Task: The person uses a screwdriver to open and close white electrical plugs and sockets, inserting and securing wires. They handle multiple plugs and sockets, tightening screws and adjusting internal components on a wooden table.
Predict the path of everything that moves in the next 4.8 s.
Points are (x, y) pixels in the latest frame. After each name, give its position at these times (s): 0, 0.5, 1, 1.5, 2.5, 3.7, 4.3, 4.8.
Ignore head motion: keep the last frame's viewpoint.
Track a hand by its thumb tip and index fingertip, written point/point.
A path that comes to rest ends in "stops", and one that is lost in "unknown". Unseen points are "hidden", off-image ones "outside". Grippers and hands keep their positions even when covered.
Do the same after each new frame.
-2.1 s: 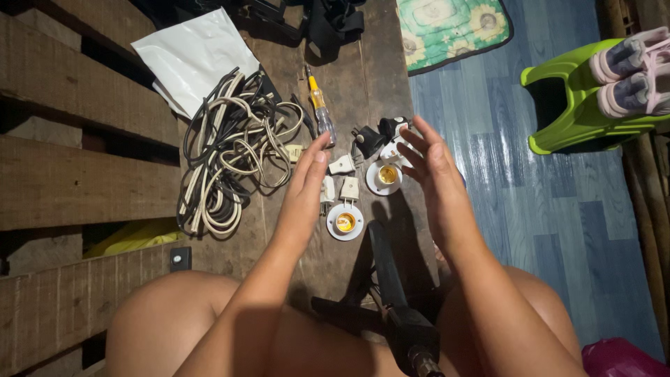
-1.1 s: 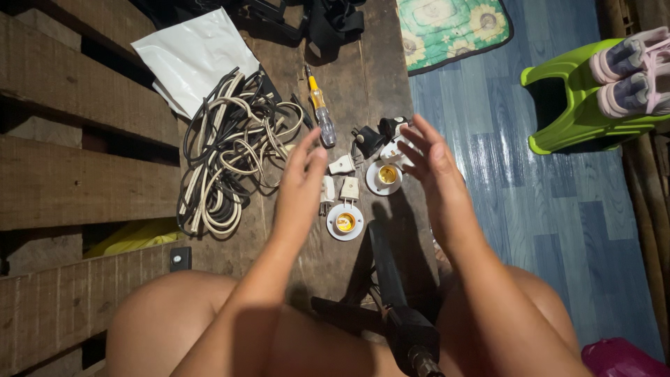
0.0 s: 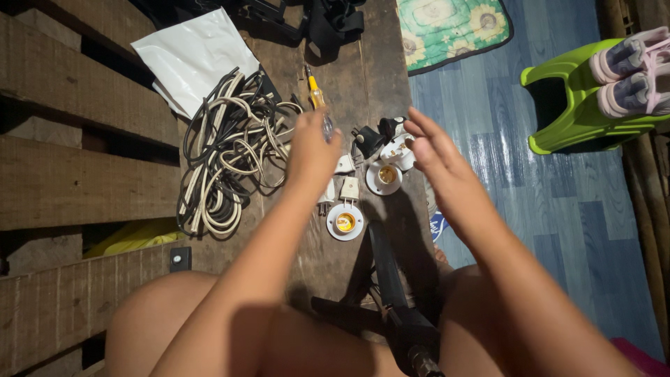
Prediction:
yellow and clear tester screwdriver: (318, 105) (330, 110) (404, 124) (388, 133) (356, 162) (377, 160) (379, 171) (372, 179)
white two-pin plug: (345, 164) (345, 162) (345, 159) (329, 135) (319, 145) (316, 148) (319, 161) (331, 168)
left hand: (339, 129)/(325, 105) (350, 146)/(345, 131) (354, 166)/(344, 138) (323, 130)/(338, 127) (329, 146)/(339, 138) (337, 157)/(332, 145) (330, 172)/(332, 163) (344, 185)/(349, 169)
right hand: (420, 141)/(412, 113) (396, 166)/(398, 141) (399, 165)/(399, 162) (396, 172)/(395, 162) (370, 189)/(367, 180) (395, 183)/(392, 156) (406, 189)/(393, 161) (399, 192)/(383, 168)

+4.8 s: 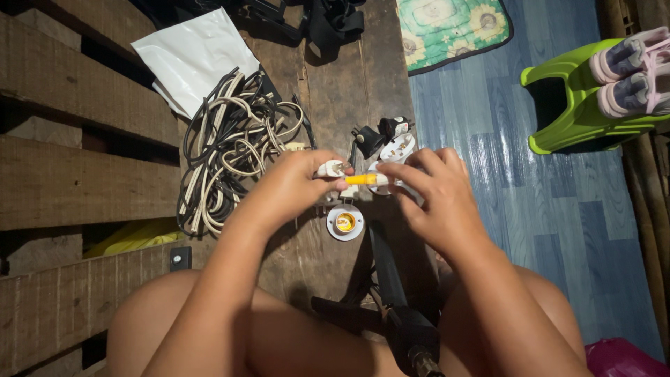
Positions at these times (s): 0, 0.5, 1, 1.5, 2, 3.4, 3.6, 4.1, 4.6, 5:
yellow and clear tester screwdriver: (372, 180) (372, 179) (351, 195) (369, 175) (367, 165) (374, 178) (375, 177) (374, 182) (378, 183) (380, 188)
white two-pin plug: (331, 169) (311, 145) (301, 134) (302, 144) (328, 151) (334, 145) (335, 144) (339, 142) (342, 147) (343, 150)
left hand: (344, 186)/(349, 169) (335, 164)/(323, 146) (326, 139)/(332, 144) (322, 140)/(328, 136) (308, 134)/(335, 128) (317, 140)/(328, 129) (325, 143)/(330, 129) (335, 150)/(340, 131) (339, 155)/(343, 135) (341, 156)/(344, 138)
right hand: (399, 193)/(383, 169) (384, 192)/(381, 174) (366, 209)/(361, 194) (375, 194)/(379, 181) (372, 183)/(374, 174) (381, 191)/(389, 175) (381, 191)/(390, 177) (380, 198)/(385, 191) (382, 199)/(390, 187) (385, 204)/(392, 184)

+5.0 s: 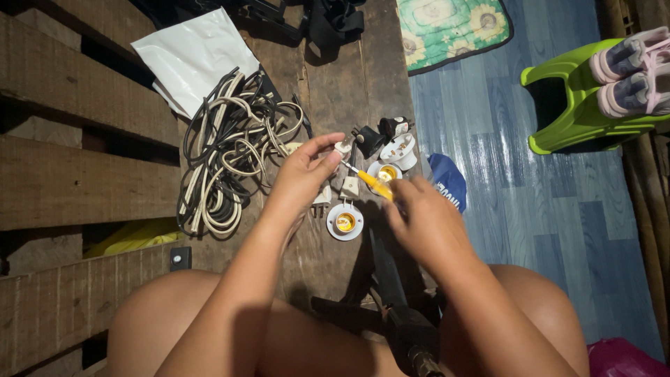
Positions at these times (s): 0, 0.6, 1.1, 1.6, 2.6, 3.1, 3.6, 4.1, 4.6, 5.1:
yellow and clear tester screwdriver: (379, 187) (386, 185) (386, 179) (381, 183) (382, 186) (382, 194) (384, 188) (386, 189) (363, 152) (327, 153)
white two-pin plug: (342, 150) (346, 153) (339, 156) (341, 153) (348, 152) (351, 159) (353, 161) (361, 171) (298, 138) (285, 121)
left hand: (340, 156)/(343, 138) (344, 158)/(349, 140) (327, 149)/(342, 139) (334, 153)/(339, 136) (342, 158)/(349, 141) (347, 166)/(353, 149) (349, 163)/(356, 148) (356, 168)/(366, 156) (284, 131)/(302, 118) (267, 119)/(276, 103)
right hand: (384, 204)/(391, 184) (392, 201)/(406, 179) (401, 197)/(406, 180) (394, 196)/(400, 183) (387, 199)/(398, 180) (389, 212)/(399, 193) (382, 201)/(403, 186) (388, 202)/(397, 187) (356, 161)/(365, 146) (324, 158)/(320, 144)

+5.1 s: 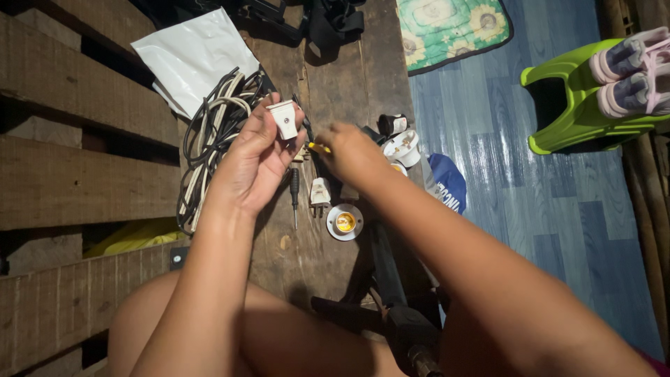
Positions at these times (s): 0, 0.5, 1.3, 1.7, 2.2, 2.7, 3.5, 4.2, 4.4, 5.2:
white two-pin plug: (284, 119) (273, 114) (259, 111) (261, 113) (320, 131) (336, 145) (344, 152) (349, 157) (350, 156) (354, 161)
black-handled screwdriver: (294, 195) (294, 195) (294, 195) (334, 186) (392, 172) (383, 184) (382, 173) (377, 175) (379, 181) (375, 175)
black and white plug adapter: (393, 125) (393, 125) (353, 109) (363, 45) stops
white plug-in bulb socket: (402, 148) (402, 148) (359, 145) (368, 142) stops
left hand: (266, 117)/(275, 101) (258, 112)/(267, 95) (241, 109)/(252, 95) (243, 111)/(254, 97) (308, 126)/(318, 113) (326, 143)/(331, 127) (340, 153)/(342, 138) (345, 157)/(347, 141) (343, 156)/(347, 141) (349, 161)/(352, 145)
right hand: (324, 157)/(320, 143) (294, 203)/(291, 200) (352, 125)/(363, 111) (302, 190)/(297, 182) (398, 189)/(400, 174) (390, 199)/(395, 188) (385, 182)/(397, 177) (381, 184)/(391, 177) (376, 182)/(389, 177) (378, 179)/(389, 179)

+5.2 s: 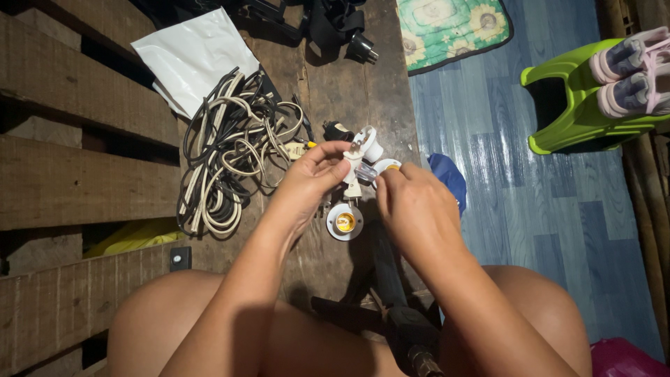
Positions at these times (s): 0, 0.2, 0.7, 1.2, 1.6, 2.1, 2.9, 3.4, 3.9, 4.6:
black-handled screwdriver: (374, 178) (376, 181) (375, 179) (374, 178) (375, 176) (376, 207) hidden hidden hidden (378, 206)
right hand: (376, 181)/(387, 182) (381, 185)/(388, 179) (381, 178)/(389, 180) (383, 180)/(386, 178) (381, 180)/(383, 176) (383, 209)/(387, 198) (381, 170)/(378, 163) (387, 168)/(378, 167) (391, 163)/(369, 173) (390, 164)/(379, 164)

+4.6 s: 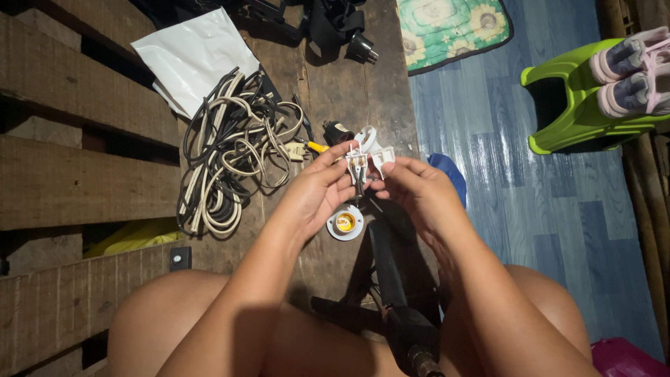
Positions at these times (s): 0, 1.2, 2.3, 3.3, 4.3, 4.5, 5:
white two-pin plug: (357, 167) (345, 171) (351, 175) (333, 167) (358, 162) (348, 164) (353, 164)
white plug cover: (383, 160) (371, 168) (376, 177) (414, 152) (445, 160) (422, 168) (406, 157)
left hand: (342, 160)/(357, 146) (367, 167)/(368, 165) (369, 171)/(375, 166) (323, 154)/(336, 144) (339, 161)/(359, 131) (331, 158)/(353, 131) (334, 156)/(360, 131)
right hand: (390, 165)/(379, 164) (380, 171)/(369, 170) (385, 175)/(377, 175) (419, 158)/(420, 168) (451, 173)/(449, 181) (431, 179)/(425, 184) (418, 169)/(415, 179)

